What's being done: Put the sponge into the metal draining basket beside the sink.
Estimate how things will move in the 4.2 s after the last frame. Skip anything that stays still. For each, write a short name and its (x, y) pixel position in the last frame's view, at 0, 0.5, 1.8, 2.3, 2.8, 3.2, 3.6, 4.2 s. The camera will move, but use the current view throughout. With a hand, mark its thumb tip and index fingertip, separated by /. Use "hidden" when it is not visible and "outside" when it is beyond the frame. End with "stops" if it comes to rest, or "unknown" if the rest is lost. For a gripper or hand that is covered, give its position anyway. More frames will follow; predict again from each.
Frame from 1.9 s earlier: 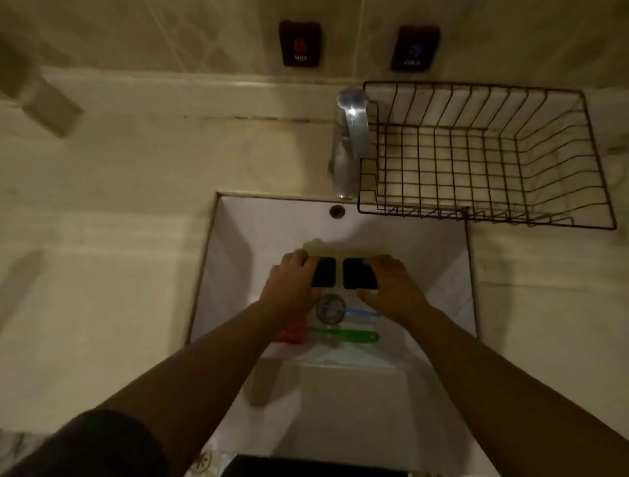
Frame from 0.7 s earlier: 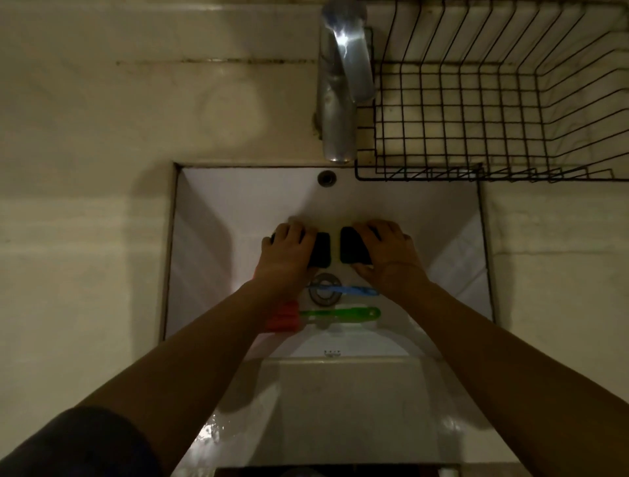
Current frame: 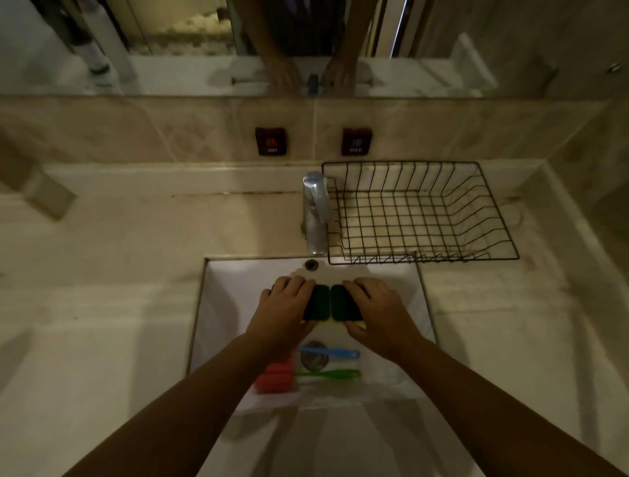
green and yellow sponge: (301, 303) (313, 275) (383, 206) (378, 195) (365, 202) stops
green and yellow sponge: (360, 304) (381, 277) (455, 208) (427, 195) (407, 200) stops
left hand: (316, 320)/(314, 282) (332, 297)/(328, 251) (402, 222)/(398, 178) (394, 208)/(393, 175) (375, 209)/(373, 184) (369, 209)/(368, 185) (368, 210)/(367, 185) (369, 210)/(369, 179)
right hand: (345, 323)/(346, 284) (362, 294)/(360, 246) (430, 225)/(436, 175) (414, 209)/(412, 175) (397, 214)/(397, 190) (394, 207)/(395, 187) (394, 209)/(395, 186) (396, 214)/(398, 184)

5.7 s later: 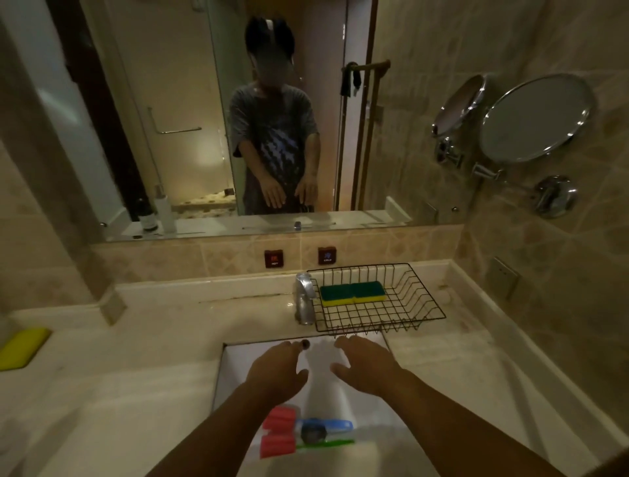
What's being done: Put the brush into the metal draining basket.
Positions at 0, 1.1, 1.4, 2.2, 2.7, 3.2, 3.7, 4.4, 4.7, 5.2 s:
blue-handled brush with red foam head: (308, 423) (308, 423) (308, 423) (304, 425) (306, 425) (307, 408) (302, 380) (296, 339) (321, 329) (366, 307)
green-handled brush with red foam head: (307, 446) (307, 446) (307, 446) (305, 443) (308, 447) (306, 432) (298, 411) (289, 370) (314, 358) (366, 325)
left hand: (311, 366)/(305, 340) (294, 397)/(292, 380) (294, 413)/(294, 414) (319, 443)/(318, 436) (320, 445)/(316, 451) (321, 425)/(319, 422) (321, 406)/(316, 409) (315, 363)/(306, 363) (339, 352)/(330, 353) (388, 320)/(382, 317)
right hand: (328, 364)/(334, 340) (311, 401)/(316, 381) (313, 411)/(318, 396) (314, 424)/(320, 422) (320, 422)/(322, 424) (319, 406)/(319, 410) (314, 375)/(316, 381) (308, 339)/(308, 342) (333, 330)/(332, 333) (379, 306)/(382, 311)

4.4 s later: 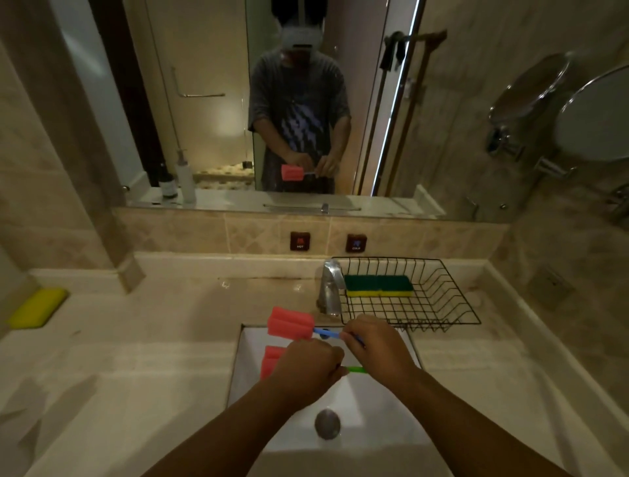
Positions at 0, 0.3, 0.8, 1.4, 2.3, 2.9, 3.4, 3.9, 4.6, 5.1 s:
blue-handled brush with red foam head: (327, 333) (354, 325) (402, 302) (392, 293) (383, 302) stops
green-handled brush with red foam head: (319, 367) (346, 357) (400, 327) (393, 312) (386, 318) (385, 320) (383, 325) (384, 321) (383, 325) (385, 320)
left hand: (348, 363)/(337, 361) (375, 354)/(363, 353) (425, 322)/(417, 317) (409, 304)/(407, 305) (401, 310)/(399, 310) (399, 312)/(397, 316) (395, 316)/(396, 311) (397, 314)/(396, 314) (392, 317)/(394, 314) (396, 310)/(397, 312)
right hand: (341, 335)/(341, 338) (368, 328)/(366, 331) (414, 305)/(416, 310) (401, 296)/(405, 296) (393, 304)/(394, 305) (392, 304)/(393, 304) (392, 308)/(392, 306) (396, 304)/(395, 300) (393, 308)/(389, 301) (391, 299)/(392, 300)

